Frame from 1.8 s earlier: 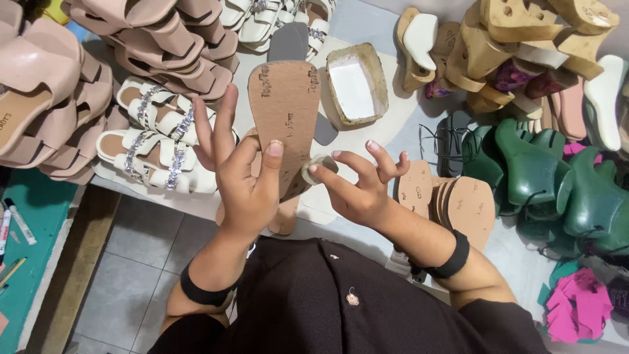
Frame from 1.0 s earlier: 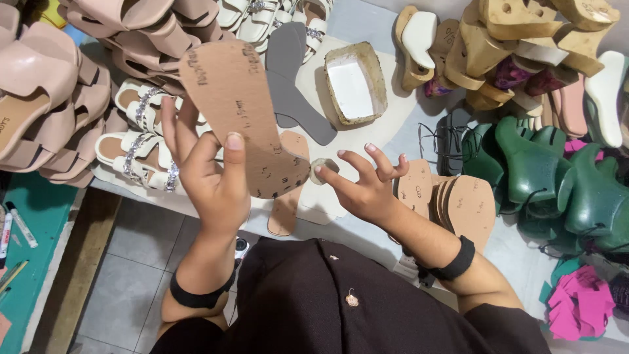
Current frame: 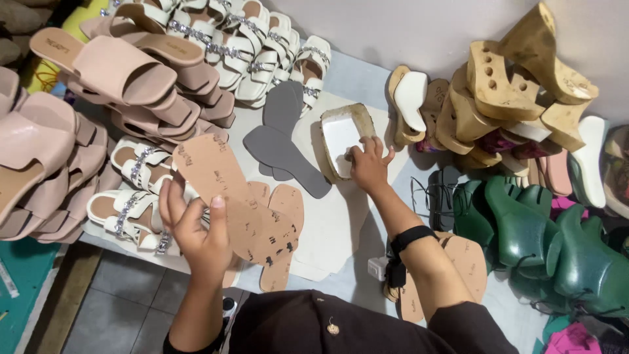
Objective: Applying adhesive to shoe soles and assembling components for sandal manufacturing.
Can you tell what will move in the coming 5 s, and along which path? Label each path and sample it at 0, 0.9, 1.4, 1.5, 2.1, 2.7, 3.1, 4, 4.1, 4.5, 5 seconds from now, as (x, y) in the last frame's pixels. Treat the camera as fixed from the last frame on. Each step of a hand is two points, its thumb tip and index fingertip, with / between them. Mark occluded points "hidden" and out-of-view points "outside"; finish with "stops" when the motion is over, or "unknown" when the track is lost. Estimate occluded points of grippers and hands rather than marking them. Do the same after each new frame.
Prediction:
tan insole with black marks at toe: (236, 202) (253, 193) (206, 237) (196, 241) (217, 247) (211, 237) (206, 247) (238, 305) (237, 314) (273, 312) (286, 284)
small round glue sponge: (351, 154) (349, 190) (320, 249) (318, 254) (275, 301) (293, 285) (316, 249) hidden hidden hidden hidden
left hand: (221, 202)/(219, 204) (234, 173)/(232, 176) (185, 213)/(199, 196) (175, 219)/(191, 200) (203, 212)/(209, 201) (188, 202)/(194, 205) (184, 216)/(187, 219) (240, 294)/(238, 286) (242, 301)/(231, 291) (273, 332)/(247, 296) (277, 290)/(264, 273)
right hand: (355, 160)/(351, 157) (359, 191)/(346, 190) (323, 236)/(313, 243) (320, 241)/(310, 248) (276, 287)/(268, 301) (290, 273)/(282, 282) (327, 248)/(318, 243) (275, 296)/(278, 250) (277, 298)/(278, 257) (316, 282)/(284, 263) (323, 265)/(290, 247)

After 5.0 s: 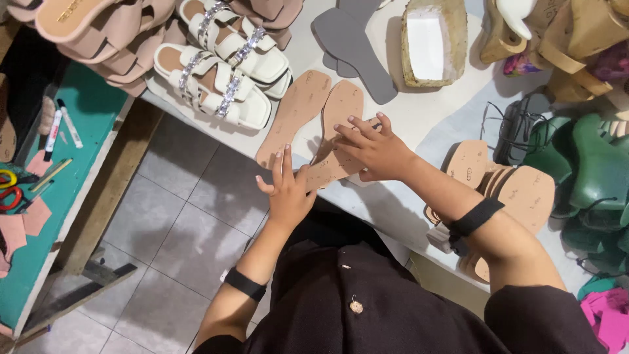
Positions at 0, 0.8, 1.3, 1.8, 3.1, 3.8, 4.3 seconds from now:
tan insole with black marks at toe: (336, 163) (335, 130) (338, 123) (338, 121) (322, 134) stops
tan insole with ring logo: (465, 172) (465, 172) (465, 172) (465, 172) (465, 172) (436, 174) (452, 188)
left hand: (315, 188)/(306, 168) (332, 168)/(313, 154) (334, 166)/(316, 155) (336, 166)/(317, 153) (370, 190)/(379, 162) (402, 215)/(418, 189) (420, 210)/(423, 182)
right hand: (366, 173)/(339, 144) (362, 139)/(358, 100) (349, 145)/(357, 110) (342, 138)/(364, 104) (461, 189)/(488, 159) (418, 222)/(449, 211) (453, 229)/(474, 222)

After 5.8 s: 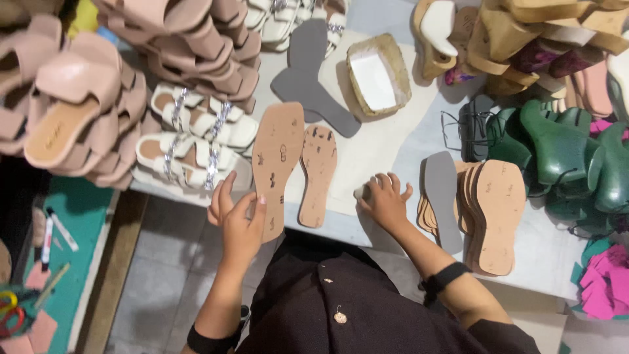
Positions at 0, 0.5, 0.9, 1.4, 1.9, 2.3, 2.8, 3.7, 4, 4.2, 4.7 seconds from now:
small round glue sponge: (360, 193) (359, 202) (404, 137) (380, 89) (369, 91) (369, 95) (372, 91) (363, 77) (362, 84) (365, 84) (375, 79)
tan insole with ring logo: (274, 167) (275, 162) (298, 156) (315, 131) (311, 136) (308, 134) (308, 132) (327, 136) (327, 132) (327, 135) (324, 142)
left hand: (265, 202)/(261, 200) (260, 193)/(257, 188) (283, 186)/(278, 183) (297, 164)/(293, 165) (298, 160)/(292, 160) (295, 161)/(290, 161) (293, 161)/(288, 159) (312, 174)/(299, 173) (309, 172)/(301, 170) (307, 171)/(295, 170) (302, 173)/(294, 171)
right hand: (361, 204)/(369, 183) (360, 209)/(366, 204) (399, 139)/(407, 137) (378, 98)/(381, 92) (371, 99)/(371, 93) (372, 101)/(372, 94) (370, 96)/(372, 94) (365, 94)/(369, 76) (363, 94)/(372, 84) (361, 98)/(373, 87) (370, 87)/(379, 88)

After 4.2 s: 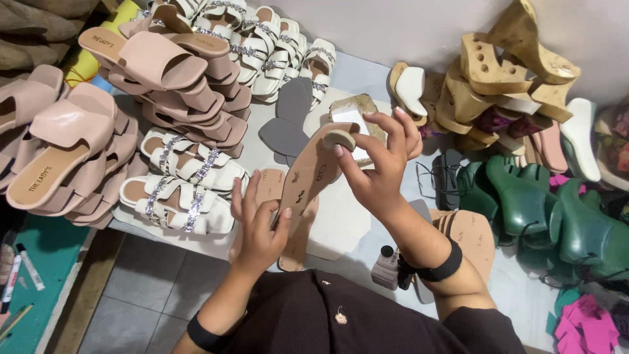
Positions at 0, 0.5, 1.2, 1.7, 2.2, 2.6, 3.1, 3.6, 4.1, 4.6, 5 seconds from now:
small round glue sponge: (339, 141) (346, 137) (340, 139) (353, 131) (359, 114) (358, 117) (354, 130) (370, 114) (332, 127) (294, 191) (314, 141)
tan insole with ring logo: (309, 177) (307, 183) (308, 183) (309, 179) (308, 172) (313, 171) (308, 162) (297, 158) (294, 148) (272, 125) (283, 121)
left hand: (288, 211)/(277, 210) (283, 213)/(276, 210) (285, 212)/(278, 207) (281, 214)/(273, 212) (285, 201)/(280, 201) (290, 201)/(282, 202) (289, 197)/(281, 195) (275, 190)/(268, 192) (276, 188)/(272, 188) (260, 167)/(253, 171) (269, 166)/(261, 172)
right hand: (338, 149)/(348, 141) (346, 141)/(354, 142) (340, 145)/(347, 145) (353, 135)/(361, 135) (364, 129)/(363, 117) (362, 133)/(359, 120) (359, 141)/(359, 131) (380, 127)/(378, 112) (337, 139)/(337, 126) (295, 199)/(293, 191) (322, 151)/(317, 142)

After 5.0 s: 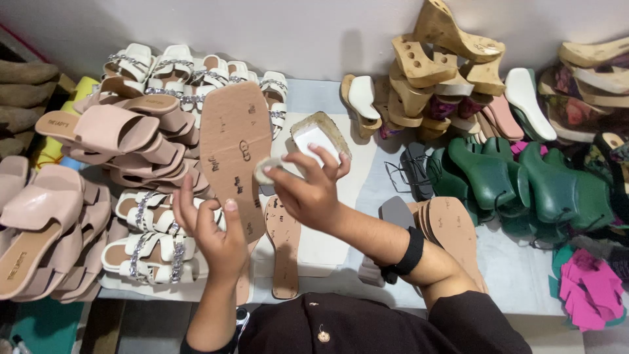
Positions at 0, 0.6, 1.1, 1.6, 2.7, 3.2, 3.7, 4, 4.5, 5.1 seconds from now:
small round glue sponge: (267, 171) (285, 219) (319, 159) (317, 160) (272, 223) (272, 226) (291, 195) (302, 175) (290, 168) (301, 182)
tan insole with ring logo: (236, 159) (222, 143) (243, 153) (250, 162) (245, 174) (242, 175) (255, 194) (262, 205) (275, 210) (262, 208)
left hand: (231, 203)/(226, 211) (223, 183)/(219, 191) (243, 184)/(239, 191) (248, 193)/(244, 198) (247, 203)/(254, 196) (249, 215)/(223, 199) (272, 231)/(264, 233) (253, 221)/(248, 222) (263, 230)/(261, 232) (253, 230)/(249, 229)
right hand: (278, 178)/(269, 171) (290, 224)/(282, 220) (321, 164)/(320, 159) (319, 167)/(322, 163) (286, 231)/(278, 221) (285, 230)/(276, 221) (301, 229)/(297, 228) (311, 192)/(302, 185) (302, 171)/(288, 178) (309, 177)/(300, 183)

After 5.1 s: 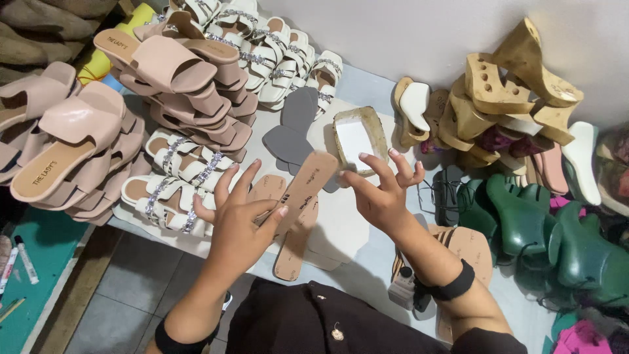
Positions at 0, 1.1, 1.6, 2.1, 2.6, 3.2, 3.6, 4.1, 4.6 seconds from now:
small round glue sponge: (344, 178) (353, 150) (330, 155) (336, 171) (330, 159) (312, 183) (309, 212) (293, 244) (308, 239)
tan insole with ring logo: (300, 194) (307, 186) (302, 163) (283, 157) (300, 169) (254, 132) (232, 137) (254, 164) (247, 176)
left hand: (286, 214)/(280, 211) (298, 203)/(289, 202) (297, 178)/(290, 180) (282, 171)/(274, 174) (296, 181)/(288, 180) (256, 155)/(262, 154) (229, 157)/(242, 150) (251, 175)/(259, 177) (238, 185)/(251, 188)
right hand: (354, 175)/(344, 179) (362, 157)/(364, 158) (349, 159)/(335, 161) (350, 176)/(341, 172) (343, 158)/(327, 155) (327, 183)/(309, 182) (316, 212)/(306, 214) (304, 245)/(288, 251) (310, 240)/(300, 242)

